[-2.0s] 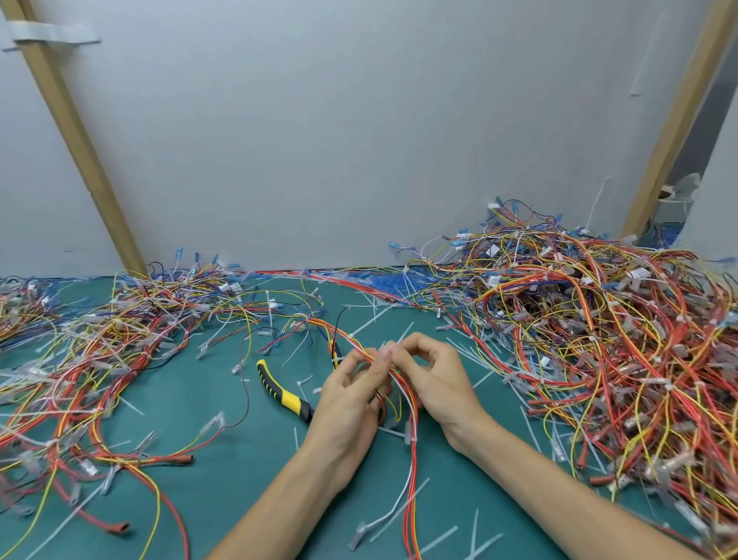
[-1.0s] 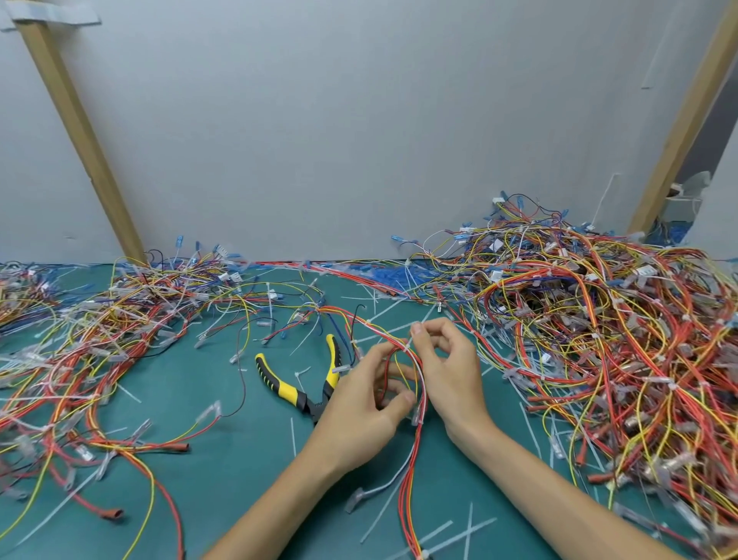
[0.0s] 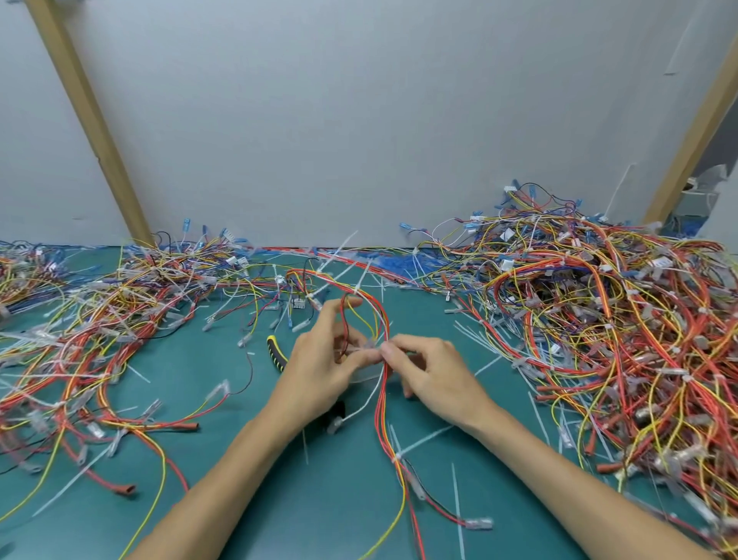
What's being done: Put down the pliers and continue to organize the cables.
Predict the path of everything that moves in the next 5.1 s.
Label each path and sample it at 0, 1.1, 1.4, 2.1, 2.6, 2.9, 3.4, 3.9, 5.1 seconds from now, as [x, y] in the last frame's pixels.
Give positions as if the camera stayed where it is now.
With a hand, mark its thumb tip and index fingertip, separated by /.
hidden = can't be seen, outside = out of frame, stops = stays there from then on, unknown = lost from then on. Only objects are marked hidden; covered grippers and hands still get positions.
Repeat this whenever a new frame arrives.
red, yellow and blue wire harness: [384, 352] [401, 344] [400, 355] [400, 354] [397, 357] [388, 346] [385, 345] [432, 315] [438, 312]
left hand: [381, 349]/[365, 304] [395, 333]/[361, 351] [407, 354]/[384, 343] [384, 347]/[399, 342] [379, 354]/[373, 358] [376, 347]/[372, 350] [369, 341]/[368, 345] [407, 343]/[396, 350] [406, 359]/[410, 350]
right hand: [380, 344]/[379, 367] [397, 350]/[394, 340] [392, 359]/[392, 351] [395, 360]/[394, 351] [392, 357]/[386, 348] [408, 343]/[380, 347] [389, 348]/[376, 334] [425, 316]/[427, 306] [441, 305]/[442, 301]

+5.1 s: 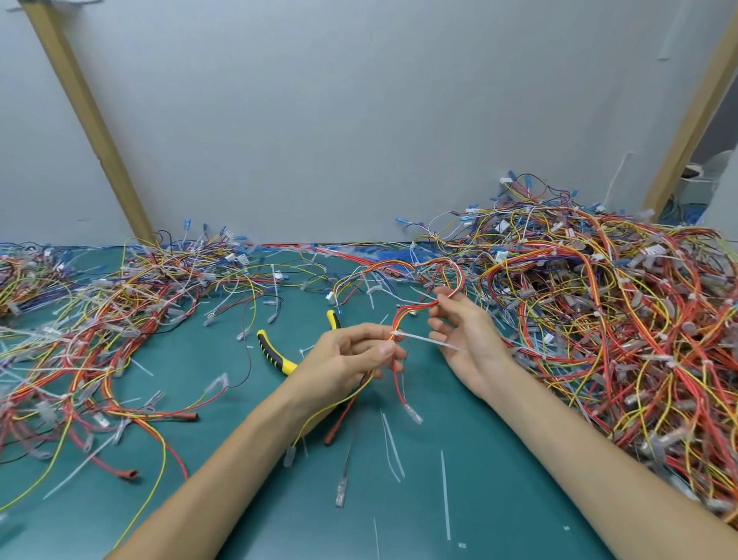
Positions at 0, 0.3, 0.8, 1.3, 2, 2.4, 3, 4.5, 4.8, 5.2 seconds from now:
red, yellow and blue wire harness: [429, 304] [422, 306] [401, 307] [383, 323] [384, 331] [398, 337] [402, 335] [456, 341] [446, 351] [470, 405]
left hand: [396, 349]/[401, 341] [389, 336]/[403, 352] [342, 307]/[352, 323] [337, 307]/[347, 327] [374, 331]/[355, 356] [369, 326]/[351, 355] [364, 318]/[351, 350] [413, 414]/[370, 426] [333, 320]/[333, 332] [260, 320]/[264, 305]
right hand: [434, 297]/[434, 292] [428, 301]/[426, 294] [423, 303]/[412, 317] [400, 318]/[407, 337] [371, 353]/[392, 369] [364, 358]/[391, 378] [365, 352]/[390, 378] [432, 170]/[430, 178] [444, 200]/[431, 205] [485, 266]/[487, 266]

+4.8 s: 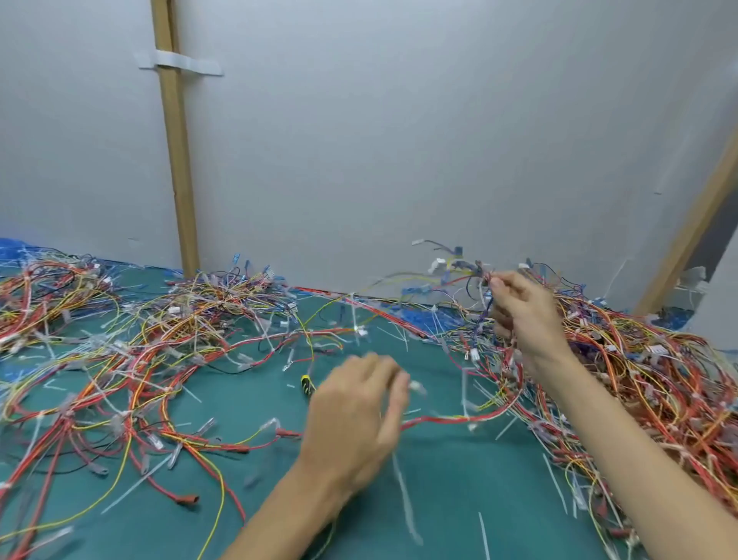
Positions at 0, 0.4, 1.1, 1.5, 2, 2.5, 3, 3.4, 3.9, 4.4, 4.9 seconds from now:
red, yellow and blue wire harness: [484, 416] [506, 471] [521, 533] [536, 536] [477, 497] [484, 477] [487, 485] [459, 477] [444, 464] [429, 446] [394, 433]
left hand: [406, 375]/[400, 385] [306, 362]/[311, 348] [239, 361]/[241, 327] outside/[427, 549] [423, 389]/[420, 410] [448, 417]/[458, 409] [479, 425]/[485, 416] [468, 423]/[460, 416] [430, 404]/[442, 407] [416, 387]/[421, 402] [406, 364]/[410, 385]
right hand: [492, 282]/[482, 285] [526, 344]/[527, 344] [529, 393]/[525, 401] [526, 393]/[515, 387] [517, 421]/[512, 396] [493, 437]/[493, 411] [492, 443]/[489, 418] [476, 448]/[470, 412] [487, 439]/[469, 431] [478, 393]/[466, 392] [407, 373]/[409, 341]

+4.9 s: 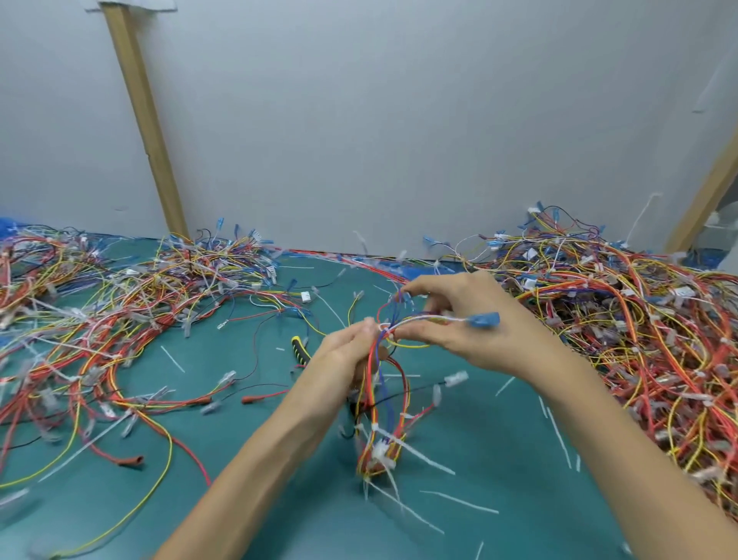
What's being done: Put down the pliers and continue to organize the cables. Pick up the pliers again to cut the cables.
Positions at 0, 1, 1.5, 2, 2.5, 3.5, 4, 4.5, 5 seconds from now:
red, yellow and blue wire harness: [378, 393] [370, 389] [381, 391] [385, 380] [369, 387] [431, 431] [391, 397] [386, 380] [369, 379]
yellow and black cutting pliers: [302, 352] [302, 352] [302, 352] [302, 352] [302, 352] [335, 358] [487, 300] [494, 311] [448, 372]
left hand: [388, 320]/[396, 343] [323, 282]/[316, 263] [395, 352]/[406, 354] [403, 333]/[373, 376] [388, 396]/[404, 363] [432, 415]/[424, 414] [388, 377]/[379, 397] [390, 354]/[378, 375] [387, 382]/[380, 374]
right hand: [390, 330]/[395, 296] [426, 332]/[460, 328] [414, 337]/[430, 380] [408, 344]/[436, 394] [412, 348]/[429, 400] [372, 347]/[364, 347] [517, 289]/[486, 303] [509, 291]/[484, 318] [438, 390]/[467, 388]

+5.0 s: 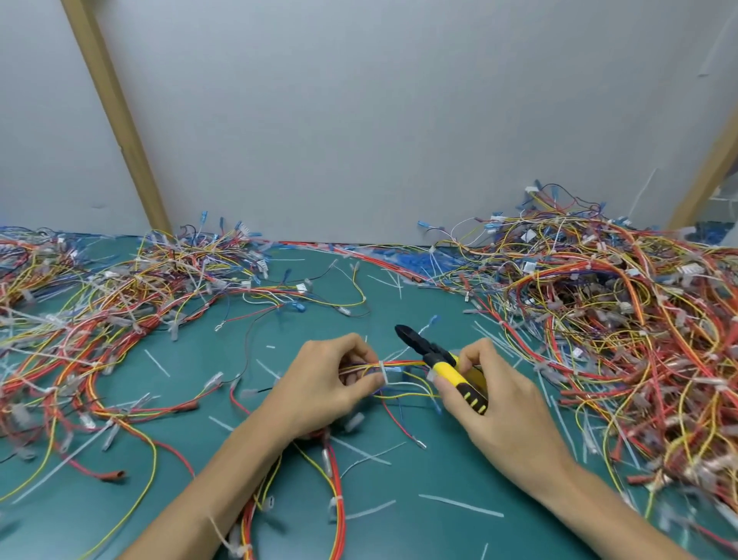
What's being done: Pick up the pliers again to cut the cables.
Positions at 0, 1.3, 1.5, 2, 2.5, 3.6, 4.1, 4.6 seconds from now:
red, yellow and blue wire harness: [363, 375] [352, 379] [353, 375] [355, 379] [359, 383] [383, 407] [390, 398] [390, 360]
yellow and black cutting pliers: [445, 369] [435, 384] [430, 383] [428, 389] [431, 389] [530, 397] [538, 296] [489, 333]
left hand: [383, 378]/[375, 370] [369, 374]/[371, 367] [375, 377]/[374, 369] [384, 380]/[371, 348] [385, 385]/[355, 362] [412, 377]/[395, 379] [411, 379]/[393, 371] [385, 377]/[376, 327]
right hand: [436, 385]/[467, 382] [451, 396]/[446, 352] [443, 394]/[440, 350] [429, 406]/[438, 375] [433, 401]/[455, 401] [494, 396]/[505, 347] [476, 317]/[489, 308] [455, 345]/[480, 348]

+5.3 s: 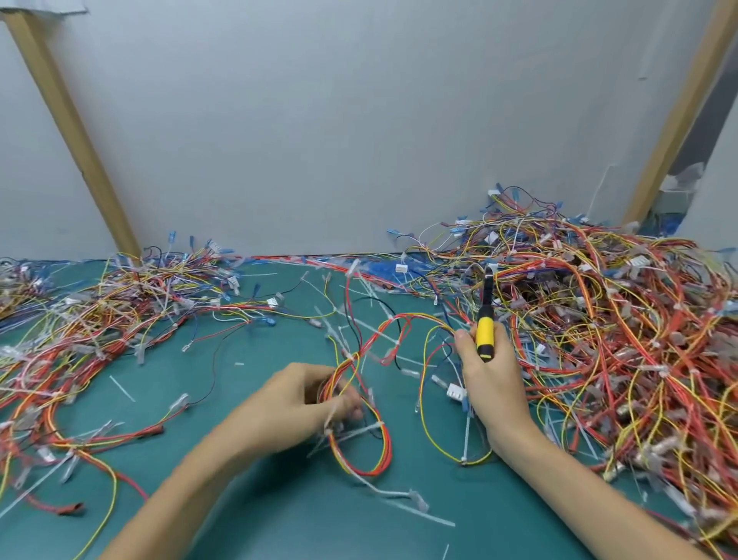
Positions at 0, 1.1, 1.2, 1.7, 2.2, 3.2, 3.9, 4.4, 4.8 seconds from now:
red, yellow and blue wire harness: [367, 352] [381, 309] [387, 313] [341, 370] [314, 385] [342, 354] [346, 364] [347, 364] [342, 370]
yellow and black cutting pliers: [485, 321] [490, 319] [481, 327] [412, 399] [360, 466] [415, 368] [437, 349] [427, 354] [406, 378]
left hand: [365, 398]/[354, 409] [382, 374]/[405, 357] [353, 352]/[377, 317] [331, 350]/[343, 351] [325, 356]/[296, 369] [313, 352]/[327, 318] [332, 363]/[333, 374] [340, 364]/[334, 374] [346, 372]/[336, 378]
right hand: [460, 329]/[468, 346] [464, 336]/[465, 338] [457, 339]/[460, 340] [406, 407]/[407, 382] [366, 444]/[367, 424] [408, 387]/[413, 372] [416, 369]/[422, 363] [420, 372]/[432, 344] [417, 400]/[414, 360]

